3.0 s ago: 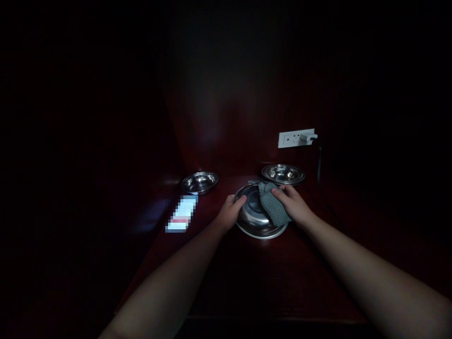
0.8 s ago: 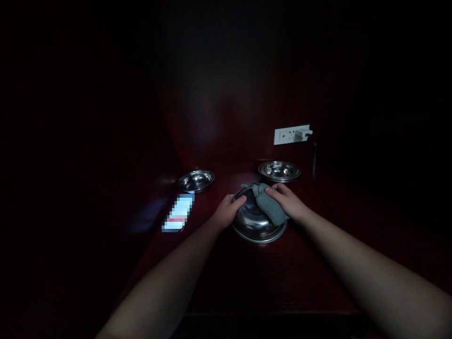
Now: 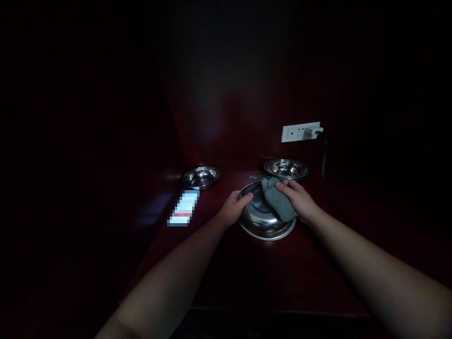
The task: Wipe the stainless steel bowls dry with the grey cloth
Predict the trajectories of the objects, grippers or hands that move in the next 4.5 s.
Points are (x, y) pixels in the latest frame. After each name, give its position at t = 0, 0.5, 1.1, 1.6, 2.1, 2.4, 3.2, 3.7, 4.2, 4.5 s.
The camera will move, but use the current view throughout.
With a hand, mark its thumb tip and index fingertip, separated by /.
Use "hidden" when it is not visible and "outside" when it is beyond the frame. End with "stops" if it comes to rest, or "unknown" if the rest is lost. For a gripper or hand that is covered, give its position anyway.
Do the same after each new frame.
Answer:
grey cloth: (279, 200) (277, 200) (275, 202) (282, 196) (277, 213) (281, 208) stops
stainless steel bowl: (266, 211) (265, 207) (262, 212) (249, 197) (245, 183) (253, 186) (246, 177) (245, 177) (243, 178) (248, 177)
left hand: (253, 195)/(251, 196) (249, 191)/(248, 193) (248, 191)/(248, 195) (239, 187)/(232, 176) (247, 196)/(240, 176) (252, 201)/(255, 186) (251, 190)/(260, 184) (250, 192)/(256, 183) (236, 181)/(226, 176) (235, 180)/(228, 176)
right hand: (276, 184)/(279, 189) (277, 184)/(280, 188) (275, 184)/(277, 191) (283, 180)/(283, 189) (275, 194)/(281, 199) (290, 178)/(296, 184) (290, 170)/(293, 175) (292, 167)/(292, 170) unknown

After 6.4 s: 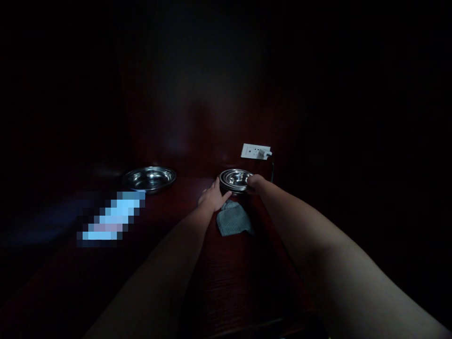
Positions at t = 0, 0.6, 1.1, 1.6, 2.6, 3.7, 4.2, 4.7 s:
grey cloth: (234, 219) (234, 219) (234, 219) (234, 218) (220, 217) (209, 210) (211, 225) (221, 228)
left hand: (231, 191)/(218, 177) (232, 192)/(218, 176) (232, 191)/(219, 176) (221, 196)/(215, 189) (214, 204)/(210, 205) (207, 198)/(208, 196) (197, 194)/(213, 190) (209, 198)/(213, 195)

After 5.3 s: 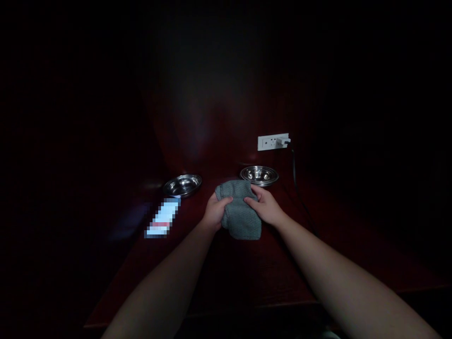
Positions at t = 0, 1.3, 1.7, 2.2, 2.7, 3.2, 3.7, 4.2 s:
left hand: (234, 197)/(230, 189) (231, 199)/(228, 193) (226, 193)/(225, 188) (229, 197)/(225, 192) (202, 189)/(199, 186) (193, 192)/(190, 194) (194, 192)/(191, 193) (193, 194)/(196, 190)
right hand: (243, 200)/(239, 189) (257, 194)/(256, 194) (248, 201)/(245, 196) (247, 200)/(243, 197) stops

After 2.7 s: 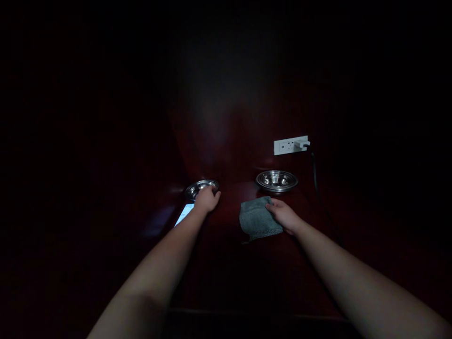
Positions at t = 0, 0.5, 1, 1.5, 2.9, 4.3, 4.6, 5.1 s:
grey cloth: (259, 218) (259, 218) (259, 218) (259, 219) (259, 219) (259, 219) (258, 216) (271, 193)
stainless steel bowl: (202, 188) (202, 188) (202, 188) (202, 188) (205, 187) (207, 188) (209, 165) (251, 192)
left hand: (220, 194)/(217, 190) (212, 196)/(209, 198) (212, 197)/(210, 197) (212, 198)/(214, 194) (207, 197)/(207, 190) (213, 186)/(212, 188) (211, 171)/(210, 173) (235, 191)/(241, 190)
right hand: (263, 206)/(259, 204) (262, 206)/(258, 204) (262, 206)/(258, 205) (262, 207)/(258, 205) (262, 206)/(258, 205) (262, 207)/(258, 205) (263, 203)/(260, 204) (282, 185)/(274, 185)

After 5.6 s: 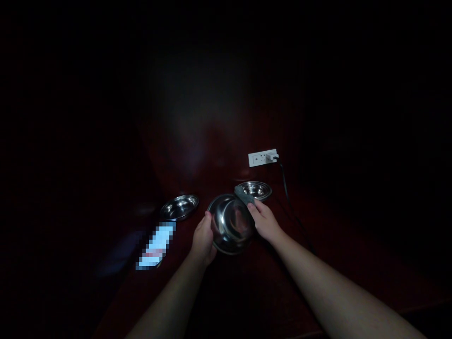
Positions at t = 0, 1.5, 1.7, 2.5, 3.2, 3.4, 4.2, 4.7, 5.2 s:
grey cloth: (244, 196) (240, 206) (249, 193) (253, 204) (239, 200) (235, 217) (226, 227) (233, 227) (232, 226)
stainless steel bowl: (231, 224) (242, 235) (234, 222) (233, 219) (233, 217) (230, 215) (231, 211) stops
left hand: (211, 212)/(220, 212) (218, 212)/(227, 219) (210, 209)/(219, 216) (218, 221)/(214, 205) (222, 226)/(219, 213) (221, 224)/(215, 209) (214, 212)/(215, 209) (215, 213)/(216, 208) (224, 215)/(223, 212)
right hand: (248, 204)/(241, 200) (244, 211)/(239, 212) (256, 199)/(253, 201) (251, 215)/(249, 210) (249, 216)/(240, 206) (244, 230)/(235, 224) (228, 246)/(220, 231) (239, 235)/(242, 240) (237, 235)/(240, 240)

